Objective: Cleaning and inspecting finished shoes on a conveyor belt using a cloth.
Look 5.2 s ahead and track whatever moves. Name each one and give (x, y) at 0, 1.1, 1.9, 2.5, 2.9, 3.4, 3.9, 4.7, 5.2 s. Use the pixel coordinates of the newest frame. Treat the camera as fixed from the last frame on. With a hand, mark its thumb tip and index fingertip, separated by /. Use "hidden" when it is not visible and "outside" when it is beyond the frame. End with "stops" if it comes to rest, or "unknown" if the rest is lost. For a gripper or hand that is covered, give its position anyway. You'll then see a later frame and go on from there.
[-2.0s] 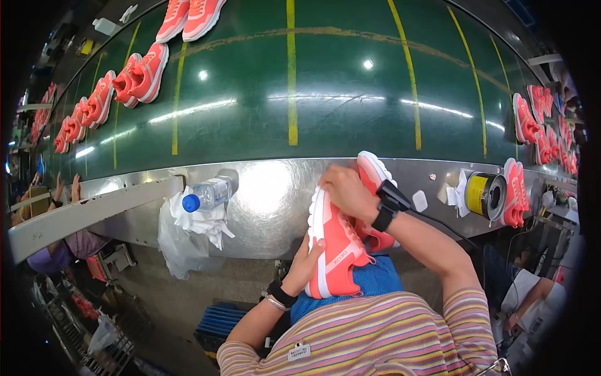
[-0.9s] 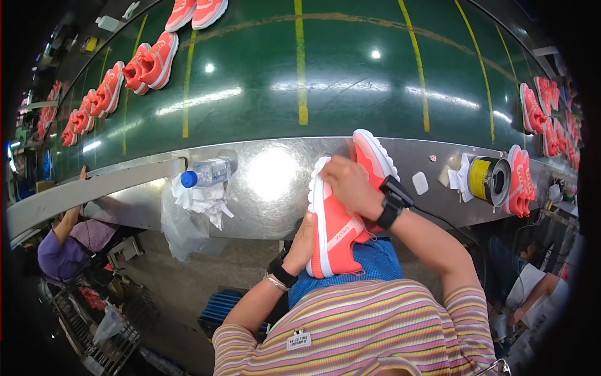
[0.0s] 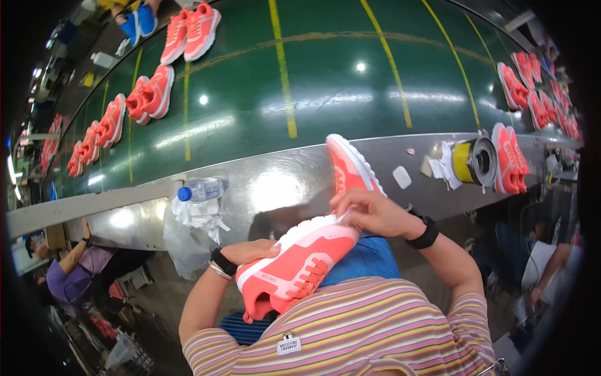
coral sneaker with white sole: (296, 263) (321, 273) (322, 269) (323, 271) (324, 249) (336, 242) (333, 249) (348, 251) (301, 230)
small white cloth: (342, 217) (373, 249) (376, 245) (366, 245) (366, 236) (366, 227) (348, 220) (363, 227) (436, 164)
left hand: (280, 246)/(293, 253) (313, 258)/(312, 265) (315, 257)/(315, 263) (318, 257)/(317, 261) (296, 222)/(294, 224) (309, 210)/(303, 213) (311, 217)/(305, 220) (312, 233)/(306, 237) (269, 236)/(280, 231)
right hand: (345, 218)/(342, 215) (364, 251)/(363, 249) (365, 249)/(365, 248) (360, 250)/(361, 245) (360, 244)/(358, 235) (360, 233)/(358, 227) (349, 228)/(346, 224) (362, 236)/(357, 231) (435, 165)/(435, 159)

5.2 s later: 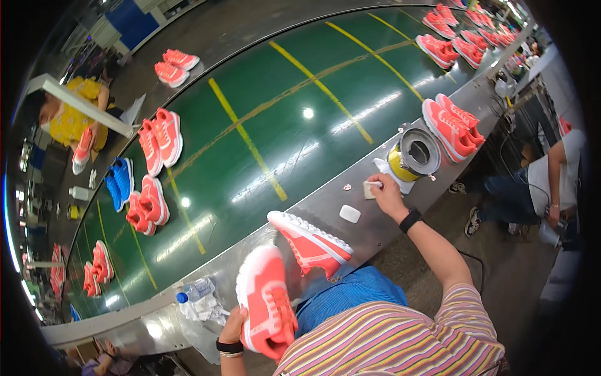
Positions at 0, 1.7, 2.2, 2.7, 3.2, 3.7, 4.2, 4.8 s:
coral sneaker with white sole: (266, 301) (250, 249) (248, 254) (262, 257) (262, 256) (262, 256) (264, 257) (279, 248)
coral sneaker with white sole: (312, 244) (292, 216) (303, 213) (318, 224) (333, 233) (347, 237) (300, 228) (294, 211)
left hand: (252, 312)/(262, 305) (236, 248)/(250, 231) (239, 249)/(259, 232) (258, 260)/(279, 247) (261, 269)/(255, 263) (305, 233)/(293, 213) (269, 258)/(250, 247) (263, 265)/(259, 258)
right hand: (374, 186)/(371, 180) (308, 203)/(290, 212) (311, 210)/(291, 217) (323, 228)/(306, 239) (336, 238)/(322, 244) (347, 237)/(327, 250) (331, 230)/(329, 220) (313, 267)/(308, 247)

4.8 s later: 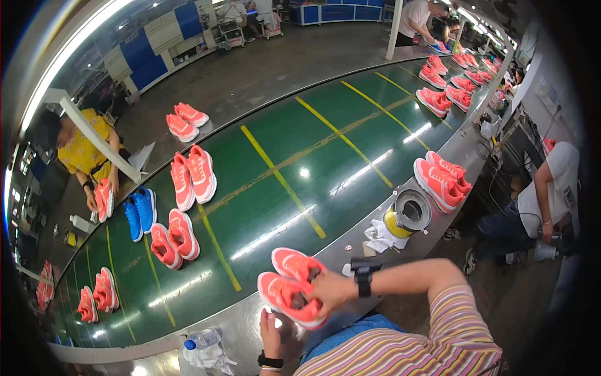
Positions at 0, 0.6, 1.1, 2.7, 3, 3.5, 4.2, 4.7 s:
coral sneaker with white sole: (289, 299) (375, 145) (368, 135) (374, 125) stops
coral sneaker with white sole: (300, 268) (384, 126) (377, 119) (393, 118) stops
coral sneaker with white sole: (165, 245) (165, 245) (168, 244) (272, 317) stops
coral sneaker with white sole: (184, 235) (184, 235) (188, 233) (313, 303) (315, 304) (314, 304) (312, 306) (306, 306)
left hand: (271, 315)/(266, 309) (221, 279)/(206, 265) (199, 261)/(187, 253) (274, 333)/(271, 320) (273, 330)/(273, 319) (270, 327)/(274, 319) (269, 331)/(273, 322) (273, 333)/(277, 327)
right hand: (319, 316)/(313, 299) (395, 154)/(390, 143) (364, 142)/(362, 138) (327, 311)/(321, 300) (331, 313)/(325, 301) (331, 311)/(325, 299) (332, 313)/(324, 302) (324, 308)/(316, 300)

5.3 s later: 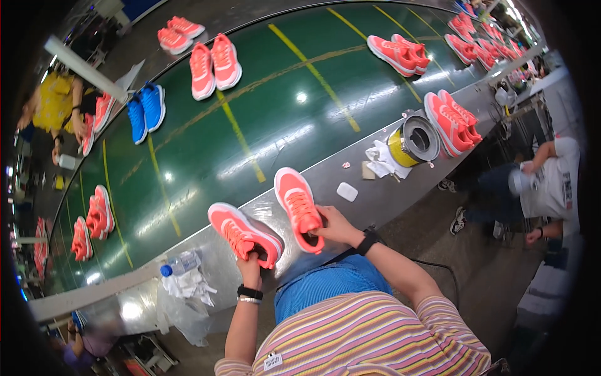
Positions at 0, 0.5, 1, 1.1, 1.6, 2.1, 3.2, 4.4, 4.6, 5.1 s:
coral sneaker with white sole: (244, 235) (244, 235) (234, 238) (232, 237) (233, 237) (239, 234) (244, 243) (241, 244) stops
small white cloth: hidden (368, 154) (402, 149) (431, 144) (415, 141) (427, 134) (282, 251) (278, 250) (279, 252) (283, 256)
left hand: (255, 252)/(250, 242) (267, 268)/(258, 258) (261, 253)/(246, 249) (258, 250)/(241, 245) (257, 252)/(244, 246) (274, 247)/(257, 241) (267, 251)/(261, 254) (270, 255)/(267, 255) (269, 255)/(266, 256) (268, 261)/(265, 259)
right hand: (314, 226)/(315, 205) (369, 158)/(370, 150) (406, 150)/(404, 147) (429, 145)/(427, 141) (419, 142)/(419, 141) (433, 137)/(432, 133) (284, 253)/(284, 250) (282, 251)/(279, 247) (279, 249)/(276, 245) (287, 254)/(285, 253)

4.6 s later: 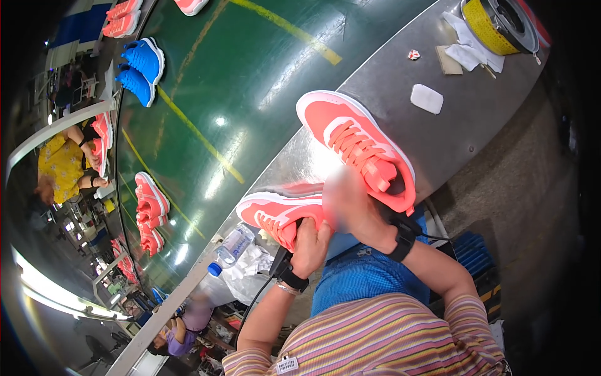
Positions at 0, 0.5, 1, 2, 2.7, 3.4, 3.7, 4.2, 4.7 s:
coral sneaker with white sole: (285, 214) (287, 217) (286, 226) stops
left hand: (326, 221)/(323, 218) (326, 228)/(323, 221) (334, 242)/(334, 230) stops
right hand: (338, 209)/(332, 205) (349, 217)/(346, 215) (333, 222)/(337, 216) (335, 217)/(337, 212) (332, 218)/(335, 212) (331, 217)/(334, 214) (332, 218)/(335, 214) (338, 221)/(340, 217) (333, 215)/(335, 212)

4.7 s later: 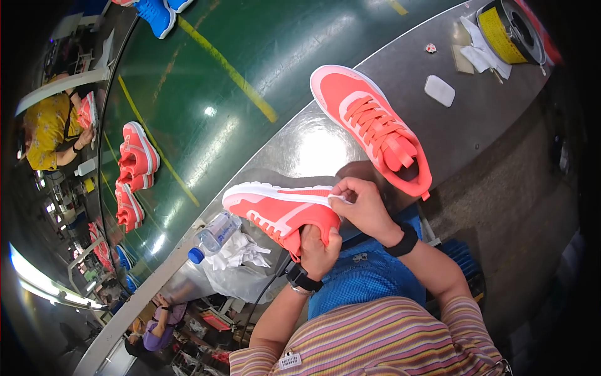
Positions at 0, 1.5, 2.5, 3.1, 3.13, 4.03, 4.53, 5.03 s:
coral sneaker with white sole: (281, 211) (281, 204) (289, 218) (293, 212) (294, 210) (332, 157) (331, 166) (335, 160)
coral sneaker with white sole: (372, 130) (372, 130) (372, 130) (372, 130) (372, 130) (372, 130) (372, 130) (383, 125)
small white cloth: (337, 197) (330, 198) (290, 216) (277, 191) (287, 196) (474, 65) (467, 56) hidden
left hand: (333, 230)/(332, 217) (330, 217)/(327, 210) (329, 262)/(323, 263) (333, 259)/(326, 256) (335, 256)/(328, 253) (389, 212)/(375, 203) (355, 197)/(327, 179) (364, 207)/(317, 185)
right hand: (334, 202)/(336, 199) (339, 196)/(336, 194) (298, 213)/(294, 212) (280, 191)/(281, 187) (293, 198)/(293, 195) (475, 70)/(474, 62) (421, 159)/(410, 111) (413, 162)/(400, 107)

